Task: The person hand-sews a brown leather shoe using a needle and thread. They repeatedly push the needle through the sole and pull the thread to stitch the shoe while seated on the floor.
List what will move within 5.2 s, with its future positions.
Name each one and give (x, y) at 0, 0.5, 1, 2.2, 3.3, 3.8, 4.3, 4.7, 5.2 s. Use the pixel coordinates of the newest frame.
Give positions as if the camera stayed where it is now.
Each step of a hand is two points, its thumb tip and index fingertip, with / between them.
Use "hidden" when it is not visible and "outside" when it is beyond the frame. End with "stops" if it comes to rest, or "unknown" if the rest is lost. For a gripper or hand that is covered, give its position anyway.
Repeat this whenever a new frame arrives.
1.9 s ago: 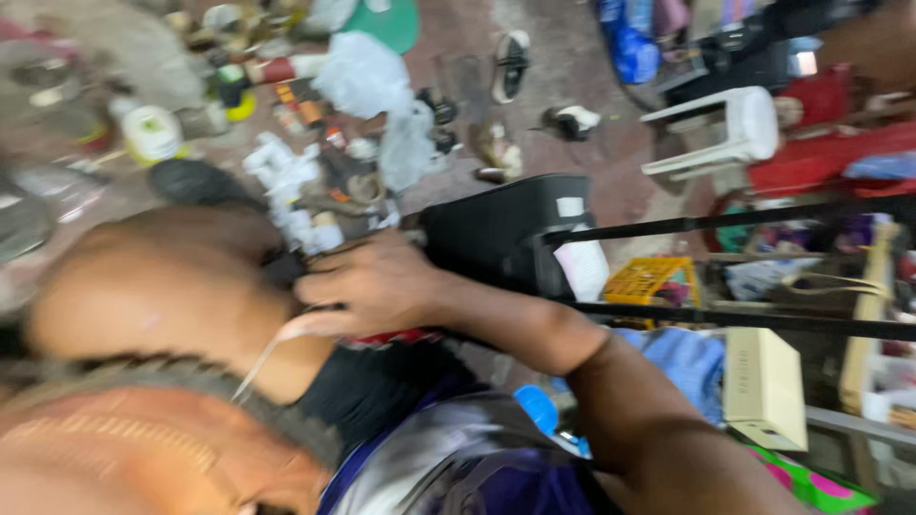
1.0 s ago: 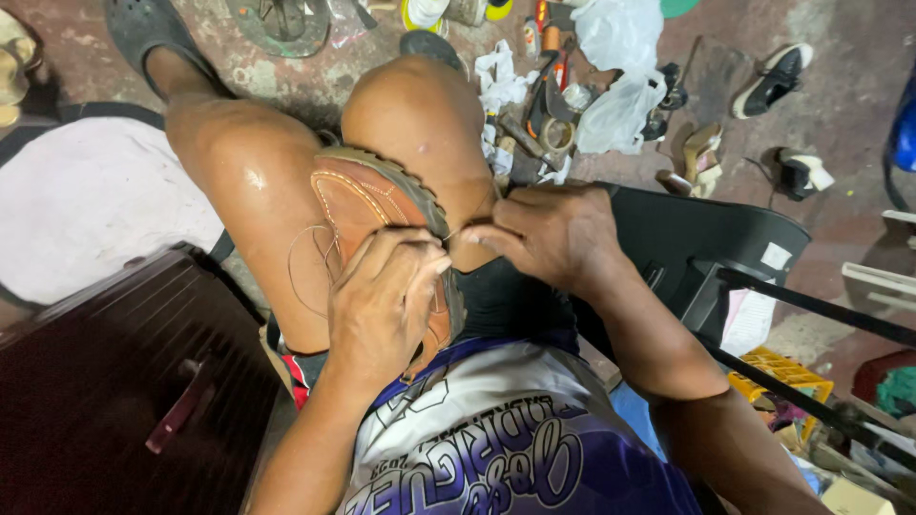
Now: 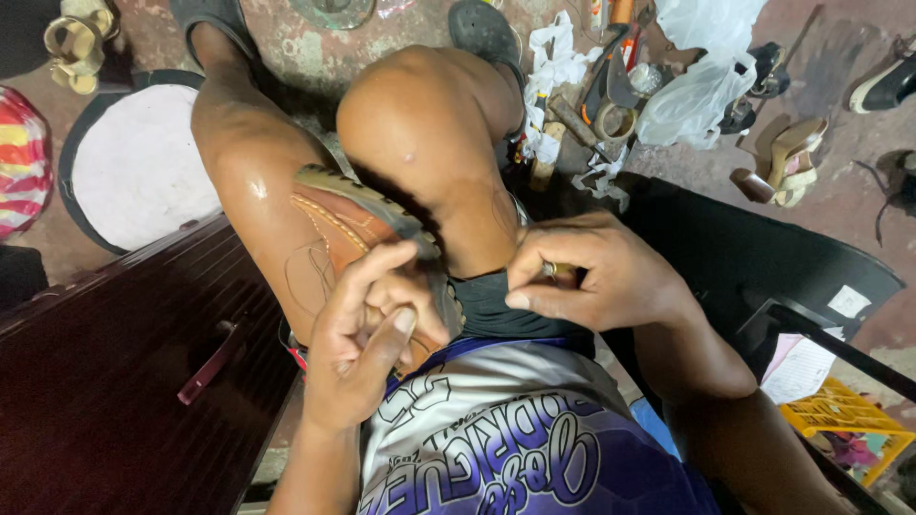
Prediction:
brown leather shoe: (369, 246) (348, 248) (333, 258) (372, 275) (379, 243) (379, 246) (367, 248) (360, 253) (373, 254)
wooden-handled sewing awl: (558, 270) hidden hidden (456, 264) (477, 255) (462, 251) (435, 260) (409, 268) (518, 198)
thin brown thread: (298, 272) (427, 258) (439, 293) (324, 357) (301, 302) (306, 314) (284, 319) (295, 323) (438, 215)
left hand: (414, 313)/(410, 243) (464, 303)/(401, 228) (459, 307)/(397, 229) (310, 412)/(312, 448) (393, 302)/(408, 310) (393, 309)/(380, 287) (381, 305)/(397, 287) (395, 317)/(407, 329) (404, 296)/(397, 263)
right hand: (513, 300)/(523, 287) (450, 209)/(453, 199) outside (408, 288)/(421, 223) (446, 306)/(445, 184) (442, 276)/(455, 247) (396, 255)/(403, 259) (362, 255)/(389, 259) (521, 163)/(496, 158)

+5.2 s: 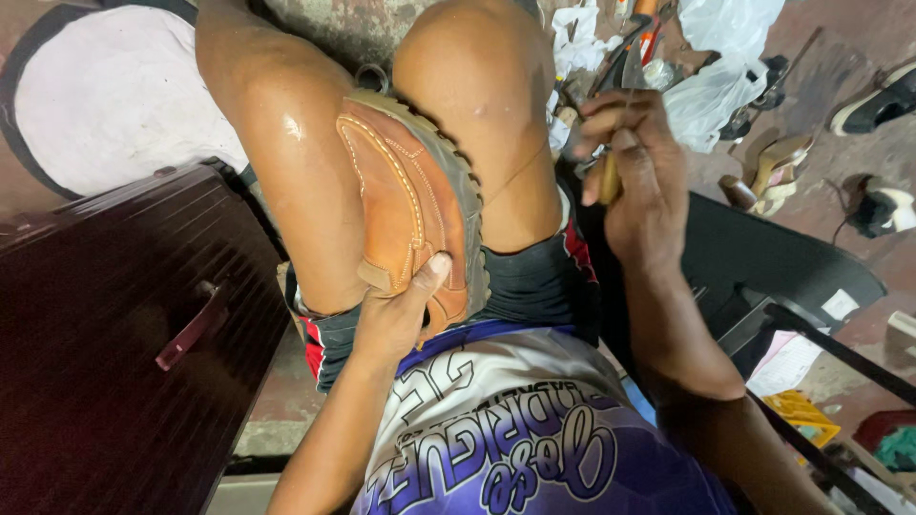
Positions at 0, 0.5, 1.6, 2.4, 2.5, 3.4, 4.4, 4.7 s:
brown leather shoe: (412, 215) (420, 217) (414, 199) (435, 215) (436, 214) (428, 217) (413, 200) (414, 202)
wooden-handled sewing awl: (610, 169) (531, 237) hidden (551, 213) (554, 213) (548, 209) (521, 186) (514, 181)
thin brown thread: (518, 175) (537, 163) (537, 163) (294, 336) (243, 353) (366, 335) hidden hidden
left hand: (441, 264)/(433, 229) (432, 266)/(425, 226) (448, 261)/(441, 232) (223, 388)/(219, 370) (238, 396)/(234, 382) (371, 342)/(362, 328) (408, 256)/(419, 261) (416, 261)/(427, 273)
right hand: (625, 131)/(593, 123) (518, 236)/(500, 212) (497, 215)/(489, 203) (515, 215)/(516, 202) (519, 214)/(520, 204) (514, 213)/(510, 205) (500, 208)/(492, 192) (495, 205)/(490, 189)

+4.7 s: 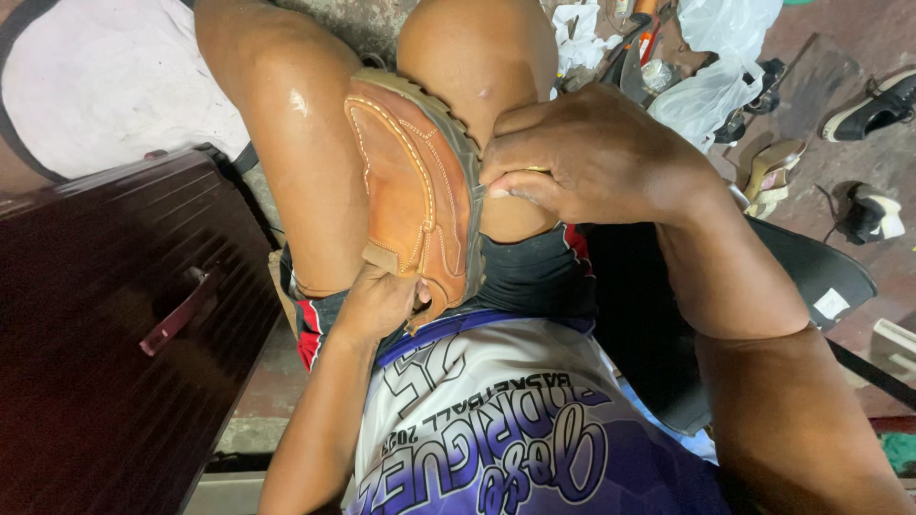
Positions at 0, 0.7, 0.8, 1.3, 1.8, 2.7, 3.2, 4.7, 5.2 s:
brown leather shoe: (415, 197) (411, 202) (409, 203) (406, 204) (406, 171) (414, 164) (410, 167) (415, 201) (421, 191)
wooden-handled sewing awl: (522, 170) (480, 191) (497, 187) (617, 142) (570, 166) (480, 212) hidden (510, 203) (517, 200)
thin brown thread: hidden hidden hidden (511, 170) (514, 165) (496, 208) (491, 229) (308, 314) (392, 256)
left hand: (417, 257)/(427, 269) (418, 257)/(426, 277) (418, 260)/(425, 281) (387, 313)/(402, 292) (525, 215)/(516, 192) (515, 235)/(487, 138) (526, 246)/(486, 139) (275, 358)/(265, 362) (424, 267)/(422, 268)
right hand: (503, 194)/(497, 179) (489, 200)/(509, 189) (484, 204)/(530, 186) (564, 151)/(625, 137) (540, 205)/(601, 195) (487, 225)/(493, 210) (840, 39)/(866, 41) (451, 228)/(479, 146) (458, 225)/(487, 145)

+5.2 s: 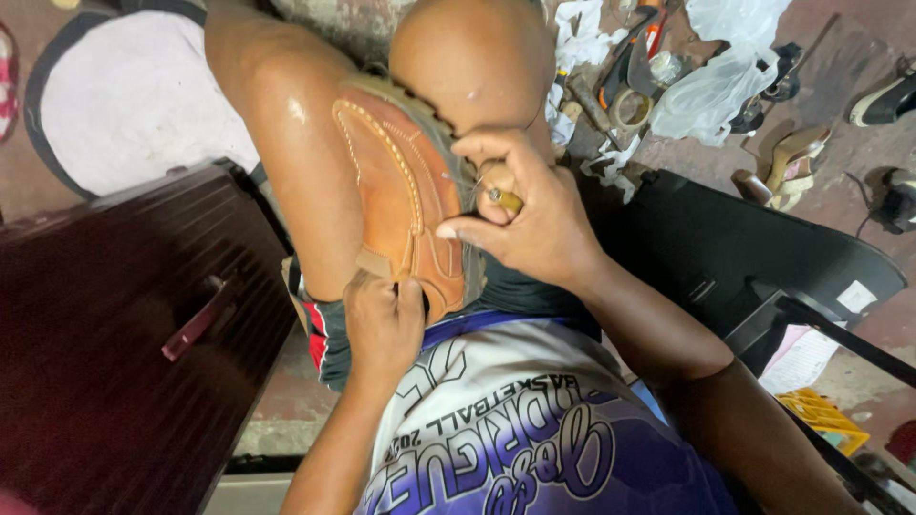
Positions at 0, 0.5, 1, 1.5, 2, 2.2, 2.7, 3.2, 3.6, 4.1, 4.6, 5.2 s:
brown leather shoe: (408, 193) (405, 199) (405, 198) (392, 201) (402, 201) (404, 206) (405, 201) (406, 201) (401, 199) (430, 269) (443, 339) (449, 376)
wooden-handled sewing awl: (501, 199) (519, 202) (555, 189) (458, 203) (524, 166) (528, 180) (536, 210) (536, 207) (457, 146) (472, 187) (489, 277) (511, 320)
thin brown thread: (386, 260) (466, 201) (492, 193) (497, 121) (467, 154) (497, 156) (509, 135) stops
left hand: (414, 268)/(415, 269) (407, 277)/(412, 278) (413, 278)/(419, 252) (420, 275)/(435, 266) (447, 276)/(427, 225) (440, 254)/(428, 213) (437, 257)/(420, 211) (394, 272)/(365, 179) (334, 245)/(369, 177) (374, 338)/(444, 216) (360, 365)/(463, 269) (372, 437)/(465, 291)
right hand: (444, 226)/(468, 145) (471, 253)/(481, 138) (515, 192)/(525, 198) (412, 185)/(437, 194) (549, 133)/(517, 137) (581, 129)/(571, 127) (505, 199)/(486, 176) (501, 201)/(506, 162) (409, 144)/(402, 85) (426, 220)/(423, 156) (450, 300)/(455, 252) (491, 350)/(478, 291)

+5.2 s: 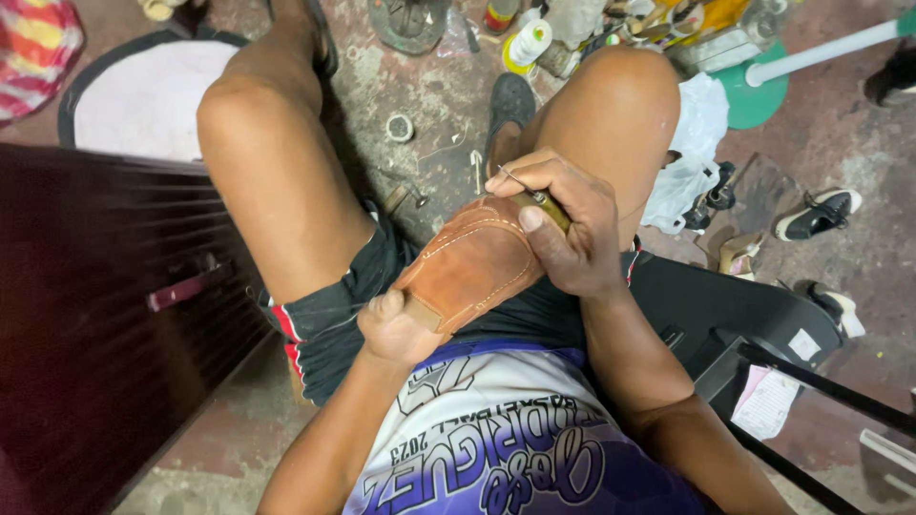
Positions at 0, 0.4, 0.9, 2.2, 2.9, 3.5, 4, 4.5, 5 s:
brown leather shoe: (469, 267) (475, 275) (484, 266) (455, 198) (527, 266) (440, 216) (428, 221) (424, 228) (426, 211)
wooden-handled sewing awl: (541, 200) (538, 210) (550, 202) (501, 82) (474, 134) (465, 120) (463, 108) (453, 118) (456, 100)
left hand: (391, 304)/(483, 222) (405, 304)/(461, 252) (407, 301)/(478, 232) (436, 285)/(424, 241) (248, 386)/(247, 348) (388, 318)/(402, 262) (388, 309)/(384, 302) (407, 303)/(429, 260) (437, 264)/(458, 228)
right hand: (526, 210)/(509, 188) (527, 225)/(503, 200) (538, 214)/(516, 194) (513, 116)/(480, 105) (522, 132)/(470, 155) (499, 128)/(453, 141) (471, 133)/(439, 130) (462, 138)/(429, 136) (459, 132)/(430, 123)

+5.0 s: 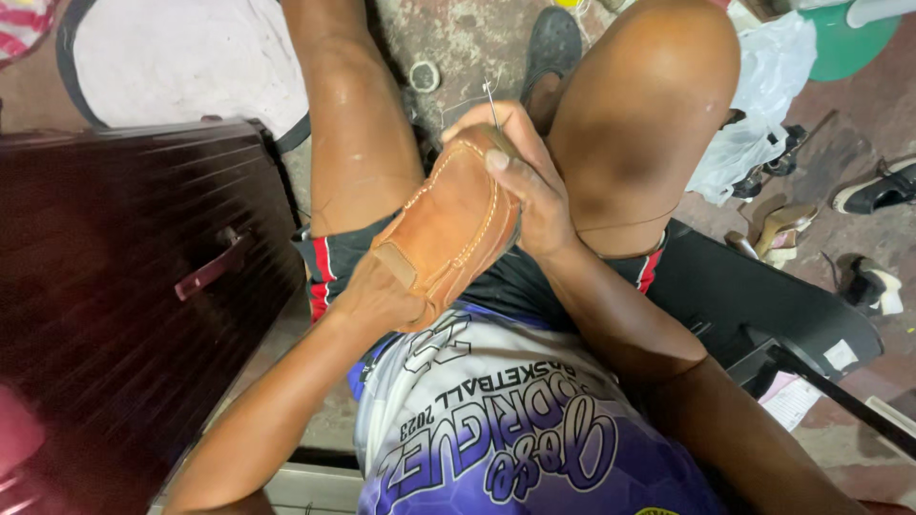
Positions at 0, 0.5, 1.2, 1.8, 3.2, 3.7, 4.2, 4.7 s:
brown leather shoe: (451, 229) (416, 267) (415, 245) (389, 296) (400, 271) (430, 270) (405, 270) (418, 263)
wooden-handled sewing awl: (492, 112) (440, 140) hidden hidden (426, 145) (478, 147) (435, 140) (460, 141)
left hand: (460, 279)/(483, 240) (428, 313)/(442, 282) (431, 286)/(449, 247) (390, 328)/(404, 287) (409, 303)/(427, 263) (435, 304)/(459, 268) (410, 316)/(428, 278) (433, 299)/(457, 263)
right hand: (495, 155)/(460, 133) (445, 167)/(416, 162) (447, 169)/(420, 159) (419, 202)/(400, 197) (440, 183)/(409, 173) (478, 180)/(447, 171) (445, 182)/(424, 175) (464, 179)/(435, 172)

